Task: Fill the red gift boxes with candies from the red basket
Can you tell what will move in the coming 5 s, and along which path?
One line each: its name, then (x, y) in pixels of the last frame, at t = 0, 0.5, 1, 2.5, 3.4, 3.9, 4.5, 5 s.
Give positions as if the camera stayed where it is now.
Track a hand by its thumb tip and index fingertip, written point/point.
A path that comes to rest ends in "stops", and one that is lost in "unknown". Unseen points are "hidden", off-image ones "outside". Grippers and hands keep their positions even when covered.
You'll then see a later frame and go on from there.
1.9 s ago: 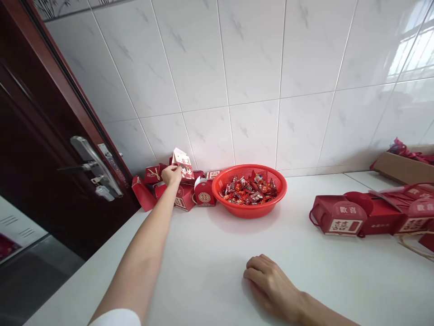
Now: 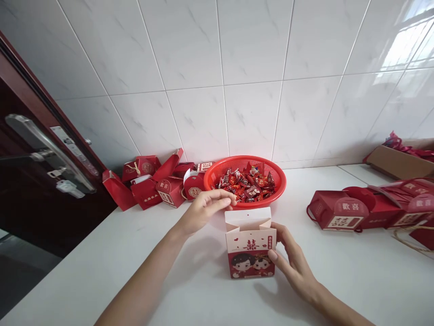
bunch of wrapped candies: hidden hidden hidden (233, 179) (274, 169) (278, 177) (280, 173) (275, 173)
left hand: (231, 200)/(236, 204) (230, 186)/(235, 182) (236, 191)/(239, 181) (240, 180)/(238, 172) (248, 175)/(248, 175) (241, 181)/(245, 176) (244, 169)/(248, 168) (253, 174)/(256, 170)
right hand: (270, 247)/(263, 228) (286, 233)/(272, 225) (280, 239)/(268, 229) (282, 231)/(271, 226) (269, 169)/(273, 170) (274, 177)/(279, 180) (276, 172)/(279, 175) (270, 173)/(273, 173)

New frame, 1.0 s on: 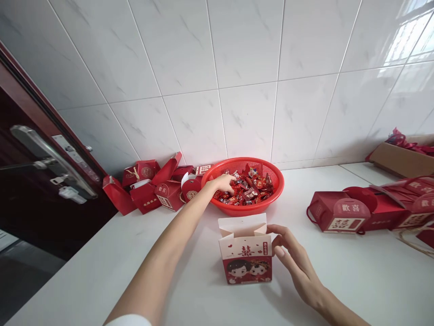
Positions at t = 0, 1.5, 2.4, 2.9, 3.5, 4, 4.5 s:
bunch of wrapped candies: hidden (231, 181) (270, 171) (275, 179) (276, 175) (271, 175) (269, 178)
left hand: (234, 194)/(238, 183) (238, 182)/(236, 174) (246, 177)/(246, 177) (240, 184)/(243, 178) (242, 172)/(246, 171) (251, 176)/(254, 172) (250, 177)/(253, 172)
right hand: (277, 243)/(265, 232) (279, 234)/(269, 229) (264, 171)/(270, 172) (271, 179)/(276, 182) (272, 174)/(276, 177) (266, 175)/(269, 175) (264, 175)/(265, 178)

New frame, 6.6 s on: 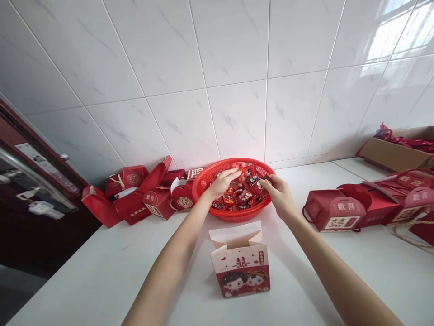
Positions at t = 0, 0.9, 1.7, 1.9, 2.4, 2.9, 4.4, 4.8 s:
left hand: (245, 170)/(246, 177) (252, 181)/(248, 179) (233, 179)/(232, 182) (223, 186)/(225, 187) (229, 201)/(231, 196) (213, 177)/(215, 171) (216, 182)/(222, 179) (224, 178)/(221, 180)

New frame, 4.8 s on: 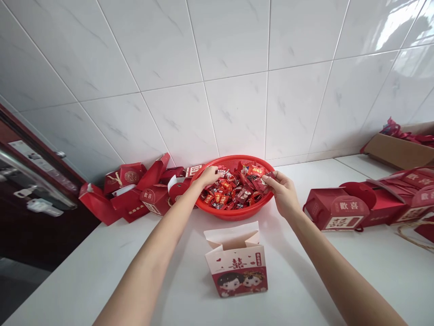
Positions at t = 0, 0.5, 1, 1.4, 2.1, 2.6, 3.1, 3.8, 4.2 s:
bunch of wrapped candies: (257, 175) (274, 170) (274, 170) (273, 170) (271, 171) (266, 172) (265, 171) (248, 181) (243, 185)
left hand: (223, 176)/(219, 178) (229, 176)/(229, 173) (233, 184)/(242, 182) (249, 181)/(244, 183) (249, 183)/(250, 185) (246, 179)/(248, 172) (243, 171)/(238, 168) (231, 193)/(228, 175) (229, 196)/(228, 179)
right hand: (261, 175)/(268, 182) (273, 169)/(281, 174) (274, 170)/(281, 173) (273, 171)/(280, 173) (272, 170)/(279, 174) (270, 170)/(277, 174) (270, 169)/(276, 172) (255, 176)/(257, 174) (250, 178)/(256, 179)

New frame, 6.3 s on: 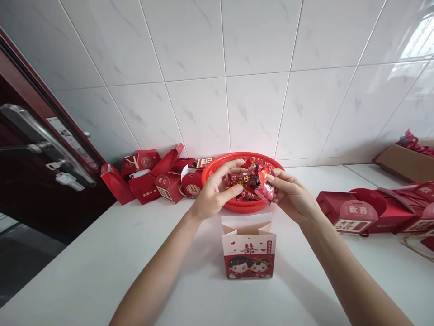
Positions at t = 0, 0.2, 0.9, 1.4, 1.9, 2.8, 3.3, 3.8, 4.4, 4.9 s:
red and white gift box with cartoon couple: (249, 248) (249, 248) (250, 255) (251, 263) (254, 267) (244, 267) (244, 259) (245, 252) stops
bunch of wrapped candies: (258, 183) (267, 183) (282, 212) (268, 228) (259, 264) (242, 265) (237, 261) (247, 255) (242, 260) (243, 262)
left hand: (244, 186)/(246, 163) (241, 191)/(243, 167) (240, 217)/(244, 231) (231, 255)/(249, 221) (235, 273)/(249, 234) (237, 276)/(250, 242) (241, 272)/(247, 233) (238, 269)/(246, 230) (237, 263)/(245, 230) (236, 265)/(246, 231)
right hand: (265, 177)/(270, 177) (275, 174)/(280, 174) (290, 198)/(296, 200) (266, 213)/(270, 217) (259, 240)/(260, 258) (261, 260)/(247, 267) (256, 263)/(244, 273) (263, 258)/(249, 267) (257, 256)/(240, 263) (258, 255)/(247, 268)

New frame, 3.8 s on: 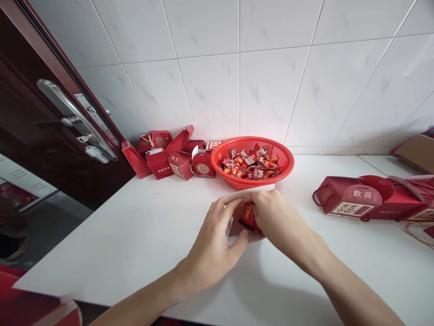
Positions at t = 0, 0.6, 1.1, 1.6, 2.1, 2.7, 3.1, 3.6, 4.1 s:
red and white gift box with cartoon couple: (247, 218) (247, 217) (246, 218) (246, 220) (250, 226) (249, 222) (248, 222) (248, 221) (254, 224)
bunch of wrapped candies: (249, 217) (244, 219) (245, 220) (241, 222) (249, 223) (241, 226) (239, 227) (243, 223) (252, 220)
left hand: (241, 229)/(249, 199) (240, 224)/(249, 199) (238, 226)/(249, 200) (239, 225)/(249, 201) (242, 234)/(254, 204) (245, 228)/(257, 205) (243, 228)/(255, 203) (241, 225)/(253, 202) (243, 231)/(254, 207)
right hand: (263, 223)/(250, 228) (258, 220)/(242, 224) (259, 219)/(248, 227) (257, 226)/(247, 237) (269, 221)/(259, 233) (254, 229)/(255, 238) (250, 225)/(250, 225) (248, 230)/(256, 236) (279, 222)/(281, 241)

